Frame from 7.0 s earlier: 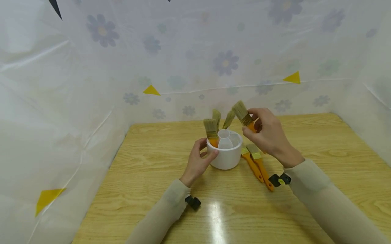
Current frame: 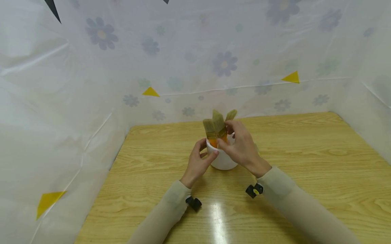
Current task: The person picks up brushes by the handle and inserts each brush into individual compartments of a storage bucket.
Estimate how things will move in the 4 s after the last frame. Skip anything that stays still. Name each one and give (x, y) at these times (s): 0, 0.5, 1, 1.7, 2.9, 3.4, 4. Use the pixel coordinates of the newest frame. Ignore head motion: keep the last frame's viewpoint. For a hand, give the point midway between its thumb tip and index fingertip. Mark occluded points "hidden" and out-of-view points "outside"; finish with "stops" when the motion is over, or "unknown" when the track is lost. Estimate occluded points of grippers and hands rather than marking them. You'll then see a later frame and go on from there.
right hand: (223, 132) (223, 135) (223, 136) (223, 138) (228, 140) (232, 139) (239, 139)

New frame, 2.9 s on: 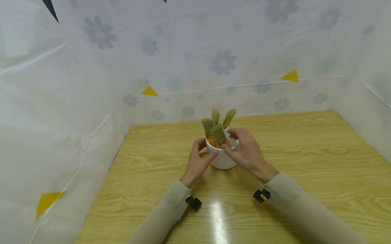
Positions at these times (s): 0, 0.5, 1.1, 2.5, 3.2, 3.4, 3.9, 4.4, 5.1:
right hand: (227, 139) (231, 138) (238, 138) (254, 142) (258, 142) (259, 142) (259, 144) (259, 146) (259, 150)

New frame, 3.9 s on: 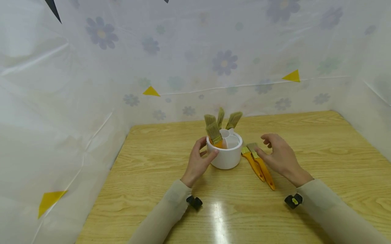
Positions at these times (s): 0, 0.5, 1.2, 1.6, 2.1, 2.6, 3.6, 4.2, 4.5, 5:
orange-handled paintbrush: (261, 163) (261, 163) (261, 163) (261, 163) (260, 162) (261, 162) (268, 160) (268, 158) stops
right hand: (260, 144) (260, 146) (260, 150) (259, 153) (259, 157) (259, 158) (265, 157) stops

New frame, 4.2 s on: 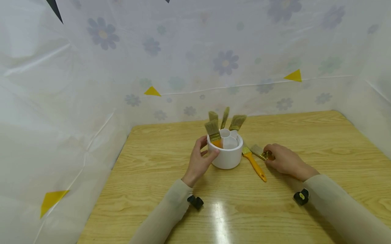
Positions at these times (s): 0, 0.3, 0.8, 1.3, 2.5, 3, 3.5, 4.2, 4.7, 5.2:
orange-handled paintbrush: (271, 159) (271, 159) (271, 159) (272, 159) (274, 150) (274, 149) (273, 148) stops
right hand: (266, 157) (266, 155) (267, 157) (268, 156) (270, 148) (270, 146) (269, 144) stops

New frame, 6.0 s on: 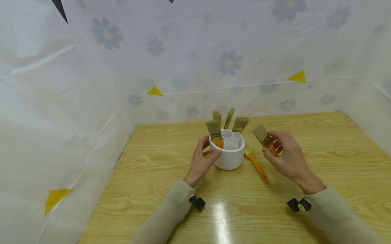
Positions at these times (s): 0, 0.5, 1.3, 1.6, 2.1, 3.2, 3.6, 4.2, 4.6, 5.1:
orange-handled paintbrush: (271, 147) (264, 146) (252, 142) (249, 142) (243, 139) (238, 132) (236, 129) (234, 128) (232, 130) (231, 131)
right hand: (267, 142) (261, 140) (248, 138) (244, 136) (241, 134) (236, 126) (235, 124) (235, 123) (232, 125) (231, 126)

